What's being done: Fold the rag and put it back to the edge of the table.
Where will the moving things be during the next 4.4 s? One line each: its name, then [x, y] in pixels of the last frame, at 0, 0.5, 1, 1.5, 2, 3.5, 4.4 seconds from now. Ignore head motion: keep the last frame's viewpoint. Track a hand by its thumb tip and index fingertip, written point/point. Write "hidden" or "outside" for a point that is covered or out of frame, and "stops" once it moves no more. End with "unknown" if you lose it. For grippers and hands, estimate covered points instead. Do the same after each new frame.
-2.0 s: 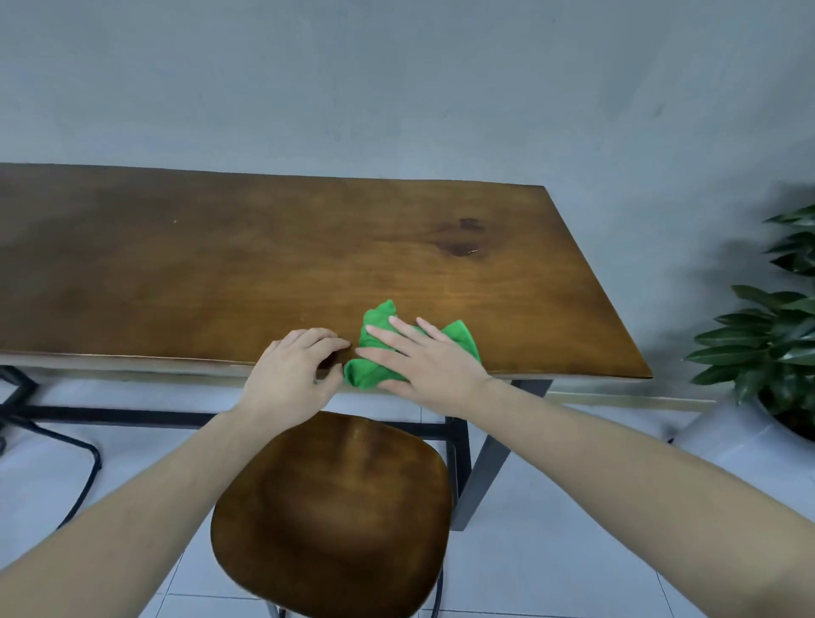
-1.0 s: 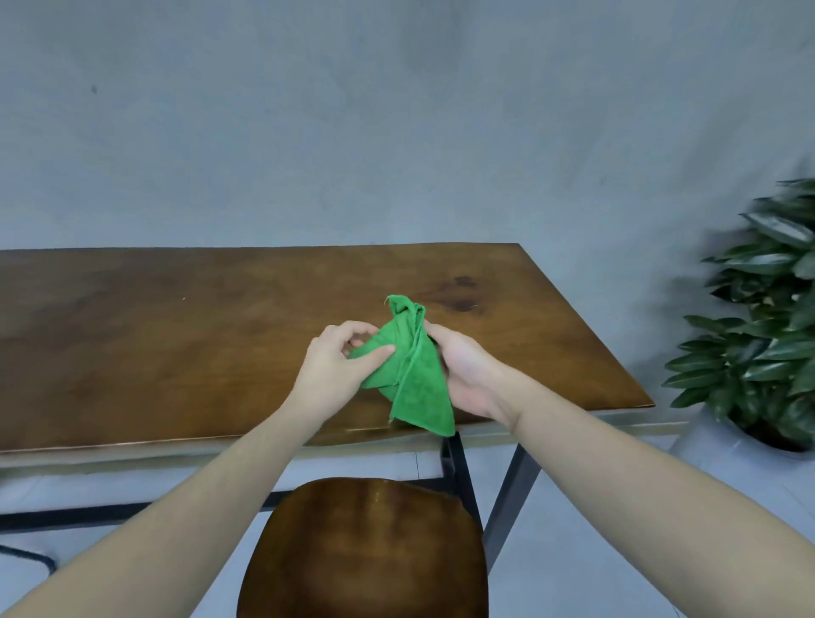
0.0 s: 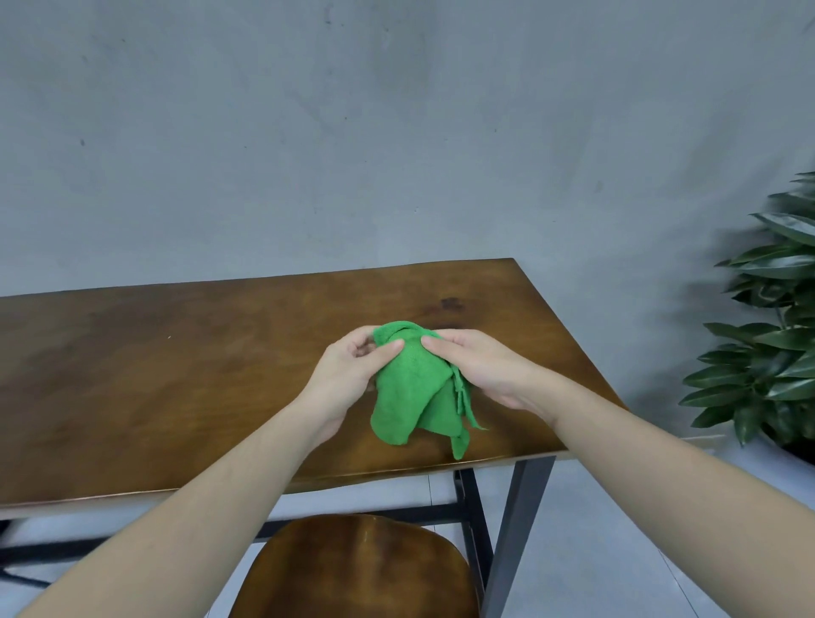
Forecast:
green rag: [416, 385] [421, 342] [371, 362] [404, 350] [399, 328] [410, 354] [402, 344]
left hand: [401, 339]/[402, 330] [330, 281]/[335, 283] [373, 253]/[374, 256] [342, 233]/[345, 235] [322, 229]/[323, 229] [414, 285]/[413, 290] [399, 242]/[407, 241]
right hand: [425, 338]/[404, 344] [487, 310]/[464, 313] [391, 327]/[389, 312] [428, 331]/[432, 335] [490, 323]/[486, 321] [417, 282]/[415, 289] [401, 289]/[410, 278]

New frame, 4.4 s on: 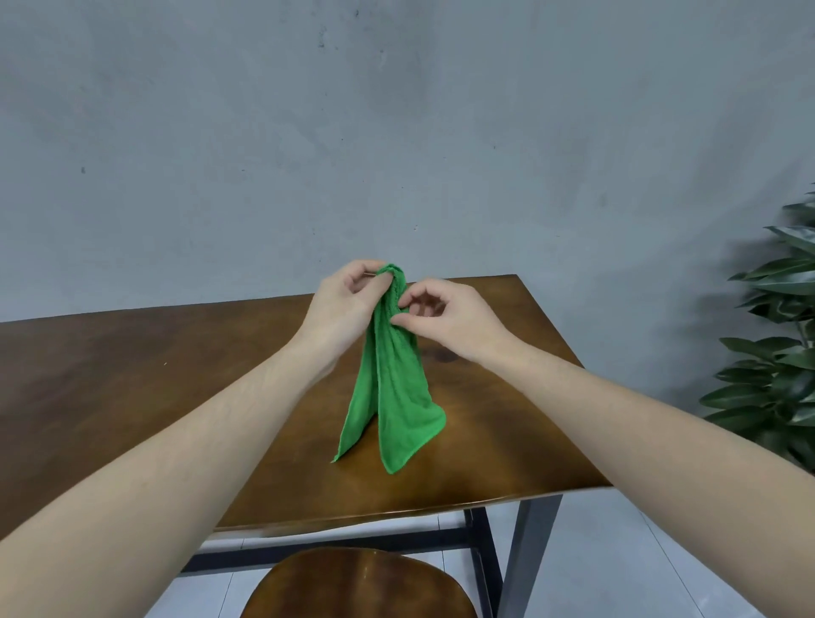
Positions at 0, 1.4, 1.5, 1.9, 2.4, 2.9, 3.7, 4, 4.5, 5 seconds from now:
green rag: [393, 380] [416, 325] [416, 308] [429, 336] [411, 435] [422, 425] [421, 422] [422, 426] [408, 422] [387, 425]
left hand: [388, 273]/[397, 272] [350, 244]/[361, 251] [354, 237]/[366, 241] [358, 306]/[373, 307] [343, 425]/[356, 432] [363, 372]/[373, 376] [379, 468]/[382, 453] [373, 461]/[366, 464] [375, 442]/[372, 427] [366, 406]/[360, 413]
right hand: [392, 321]/[401, 310] [482, 251]/[469, 220] [488, 239]/[479, 222] [493, 307]/[491, 308] [486, 454]/[479, 448] [472, 391]/[473, 391] [467, 454]/[503, 464] [475, 448]/[502, 464] [443, 395]/[457, 389] [395, 380]/[394, 379]

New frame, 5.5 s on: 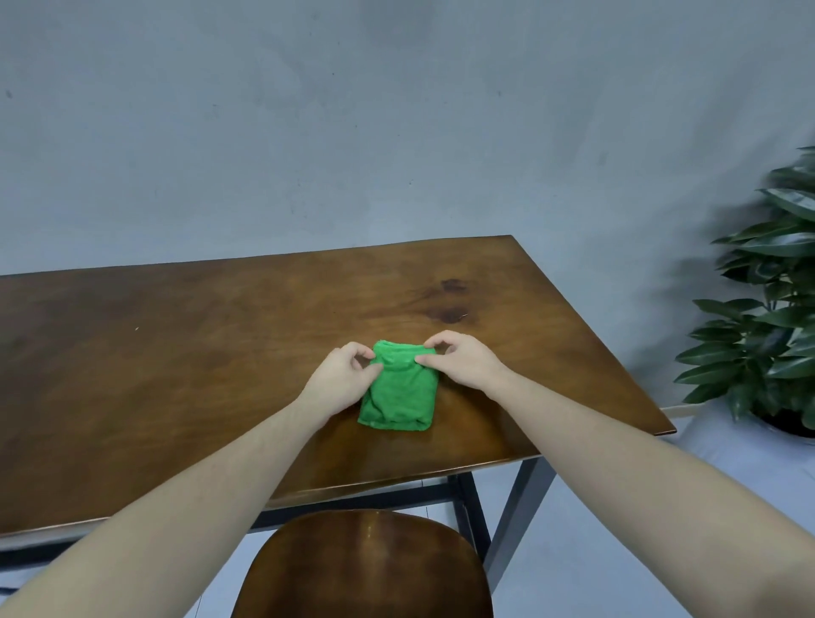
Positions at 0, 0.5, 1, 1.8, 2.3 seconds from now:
green rag: [401, 386] [400, 383] [407, 370] [496, 250] [492, 249]
left hand: [380, 362]/[374, 355] [379, 348]/[368, 348] [390, 346]/[398, 340] [478, 236]/[486, 230] [475, 236]/[471, 229]
right hand: [415, 355]/[423, 347] [415, 358]/[428, 343] [424, 342]/[436, 340] [507, 235]/[502, 232] [503, 236]/[505, 230]

